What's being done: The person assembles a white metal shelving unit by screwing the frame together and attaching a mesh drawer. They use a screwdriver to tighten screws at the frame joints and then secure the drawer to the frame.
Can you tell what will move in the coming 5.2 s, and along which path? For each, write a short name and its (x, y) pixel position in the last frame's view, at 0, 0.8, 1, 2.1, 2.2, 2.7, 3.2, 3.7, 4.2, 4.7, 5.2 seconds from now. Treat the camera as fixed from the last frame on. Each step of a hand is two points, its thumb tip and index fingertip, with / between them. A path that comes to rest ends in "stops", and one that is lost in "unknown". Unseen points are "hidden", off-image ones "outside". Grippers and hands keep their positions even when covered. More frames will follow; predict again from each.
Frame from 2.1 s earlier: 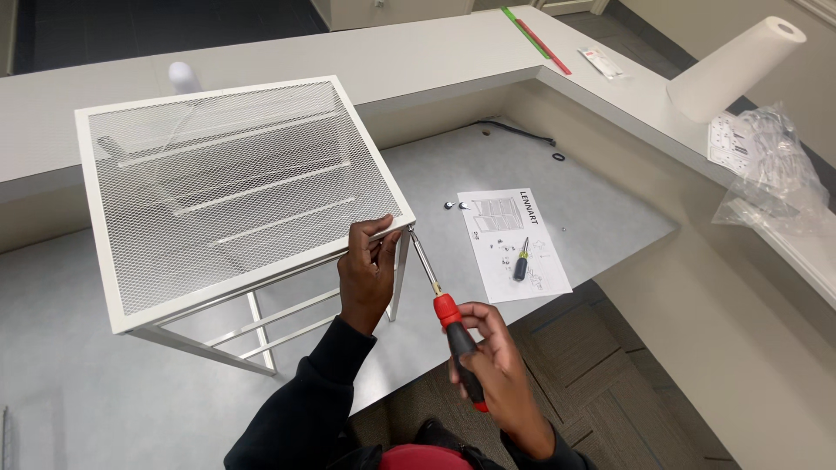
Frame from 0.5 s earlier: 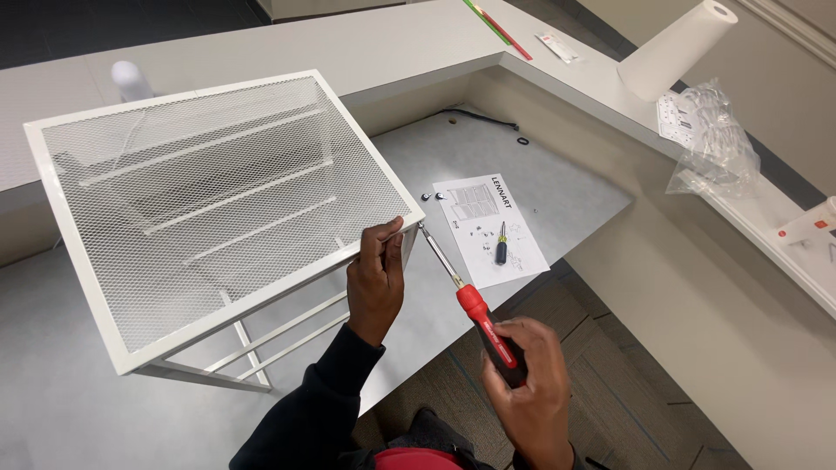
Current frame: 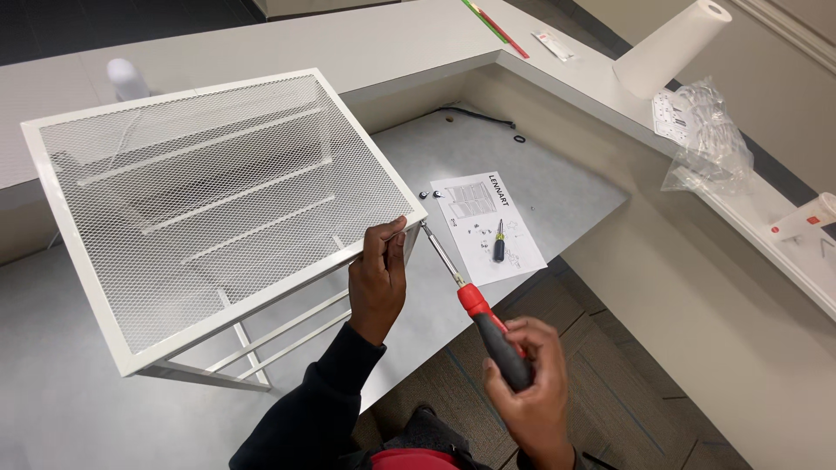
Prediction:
red and black screwdriver: (481, 313) (488, 302) (483, 304) (478, 295) (477, 292) (487, 269) (482, 263) (487, 253) (492, 245) stops
left hand: (397, 238)/(401, 227) (396, 236)/(399, 224) (395, 234)/(400, 223) (438, 244)/(447, 243) (444, 241)/(454, 236) (451, 225)/(463, 227) (444, 214)/(457, 217) (444, 205)/(457, 204) (446, 201)/(458, 200) stops
right hand: (486, 365)/(509, 337) (511, 349)/(521, 324) (519, 339)/(507, 321) (489, 345)/(503, 314) (485, 342)/(505, 311) (530, 298)/(521, 292) (529, 297)/(503, 281) (525, 283)/(514, 264) (518, 288)/(528, 252) (524, 284)/(532, 245) (531, 276)/(522, 246)

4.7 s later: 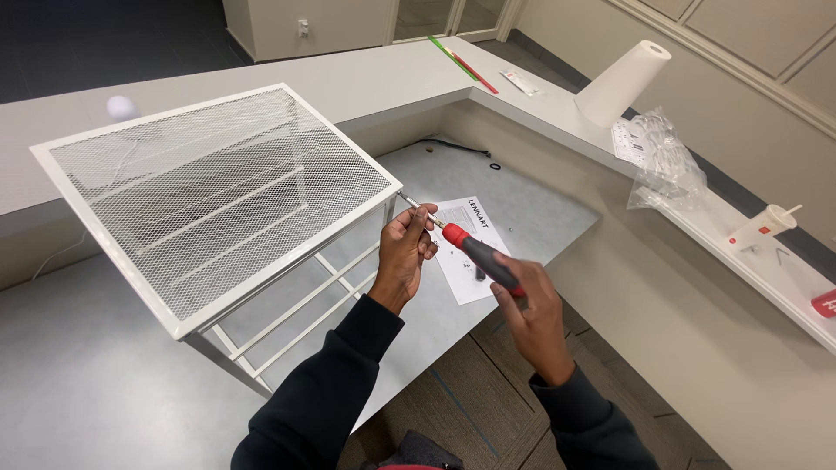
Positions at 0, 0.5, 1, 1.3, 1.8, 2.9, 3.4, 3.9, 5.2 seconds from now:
red and black screwdriver: (466, 244) (465, 246) (468, 238) (471, 240) (470, 243) (464, 259) (466, 260) (467, 258) (437, 343)
small metal screw: (401, 193) (401, 193) (401, 193) (401, 193) (401, 193) (406, 194) (407, 202) (410, 210) (434, 268)
left hand: (424, 208)/(435, 207) (425, 209)/(432, 208) (392, 189)/(412, 187) (392, 193)/(403, 194) (407, 193)/(404, 187) (410, 204)/(403, 190) (409, 207)/(403, 190) (408, 206)/(402, 189) (421, 286)/(422, 271)
right hand: (497, 283)/(502, 246) (502, 275)/(494, 251) (502, 270)/(499, 241) (497, 277)/(499, 238) (497, 280)/(498, 245) (510, 275)/(489, 268) (491, 293)/(504, 266) (495, 301)/(513, 271) (438, 383)/(444, 354)

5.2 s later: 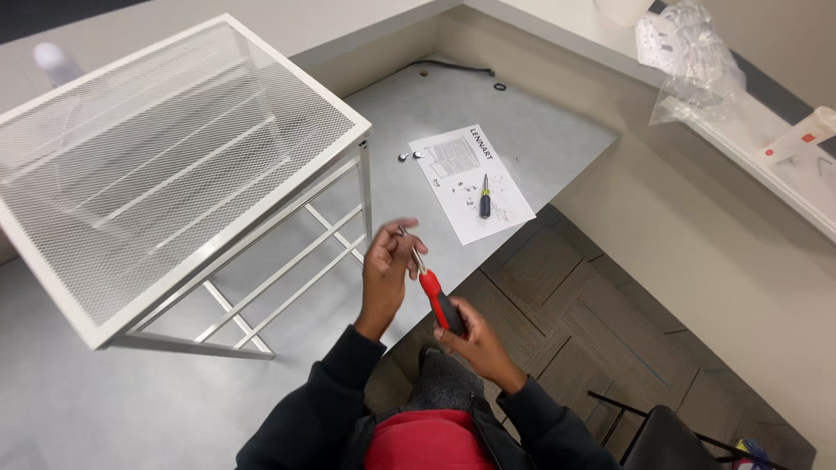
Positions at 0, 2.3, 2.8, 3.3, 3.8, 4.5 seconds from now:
red and black screwdriver: (434, 291) (423, 281) (443, 247) (437, 270) (439, 328) (435, 359)
small metal screw: (400, 228) hidden (413, 220) (416, 241) (421, 286) (423, 329)
left hand: (408, 236)/(409, 219) (399, 268)/(414, 282) (410, 217)/(413, 216) (417, 233)/(422, 235) (416, 282)/(419, 285) (416, 325)/(422, 327)
right hand: (436, 332)/(442, 301) (390, 225)/(391, 219) (415, 225)/(416, 219) (421, 247)/(423, 239) (426, 286)/(431, 280) (432, 331)/(431, 321)

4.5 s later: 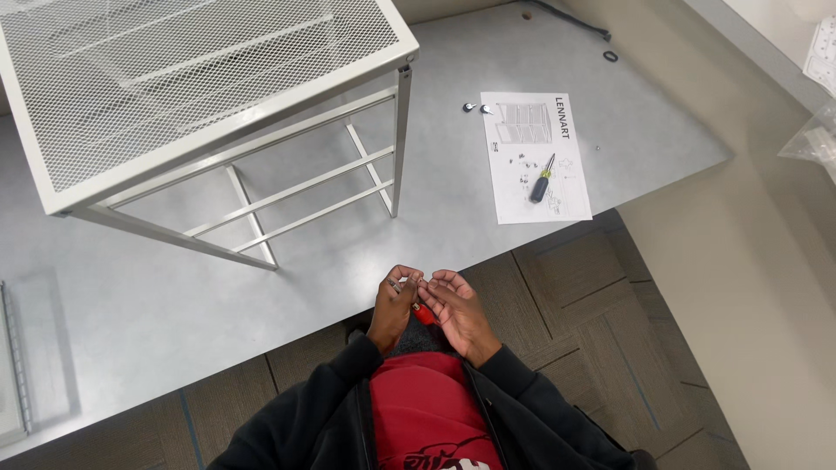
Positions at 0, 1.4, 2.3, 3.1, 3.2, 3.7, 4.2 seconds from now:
red and black screwdriver: (423, 313) (398, 314) (401, 296) (403, 304) (407, 299) (429, 256) (451, 242)
small metal screw: (422, 281) (367, 275) (345, 247) (374, 243) (379, 236) (404, 184) (420, 154)
left hand: (416, 274)/(422, 278) (385, 263)/(387, 269) (337, 237)/(345, 243) (368, 233)/(379, 236) (372, 225)/(385, 230) (399, 171)/(418, 174) (413, 144)/(432, 146)
right hand: (431, 286)/(434, 276) (388, 341)/(388, 313) (397, 311)/(392, 285) (388, 311)/(392, 253) (393, 304)/(407, 244) (410, 240)/(406, 187) (426, 206)/(421, 148)

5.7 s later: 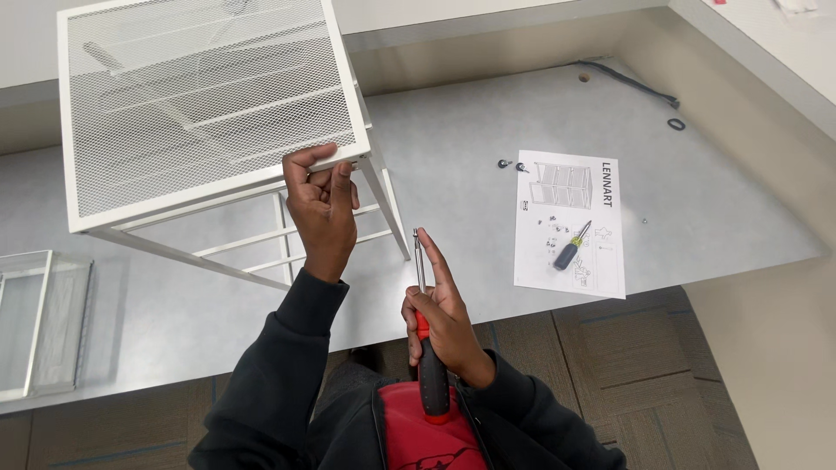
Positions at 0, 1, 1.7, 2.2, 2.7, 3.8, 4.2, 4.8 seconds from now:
red and black screwdriver: (427, 333) (405, 231) (401, 273) (397, 282) (399, 281) (397, 281) (383, 284) (395, 279)
small metal screw: (417, 231) (410, 119) (363, 158) (354, 160) (354, 162) (358, 167) stops
left hand: (340, 163)/(328, 153) (346, 164)/(330, 155) (344, 159)/(330, 154) (351, 166)/(337, 162) (342, 170)/(340, 167) (370, 185)/(388, 208) (362, 184)/(383, 211) (361, 185)/(386, 206)
right hand: (413, 290)/(422, 232) (398, 192)/(428, 126) (376, 228)/(375, 161) (369, 228)/(371, 162) (368, 222)/(376, 153) (374, 233)/(387, 185) (383, 284)/(377, 259) (396, 346)/(408, 316)

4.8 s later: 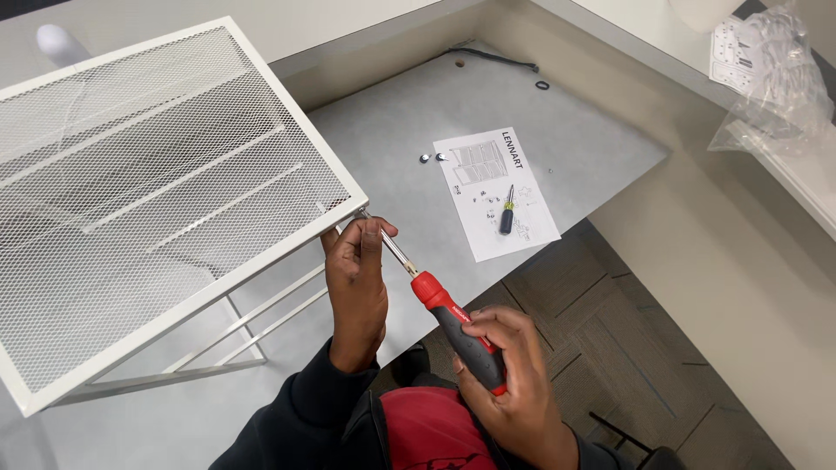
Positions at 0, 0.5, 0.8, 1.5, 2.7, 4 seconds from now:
left hand: (368, 224)/(394, 236) (378, 232)/(403, 256) (379, 233)/(403, 256) (384, 232)/(406, 251) stops
right hand: (461, 361)/(467, 329) (457, 371)/(476, 330) (436, 381)/(462, 333) (448, 363)/(470, 326) (462, 353)/(477, 327) (480, 332)/(447, 330)

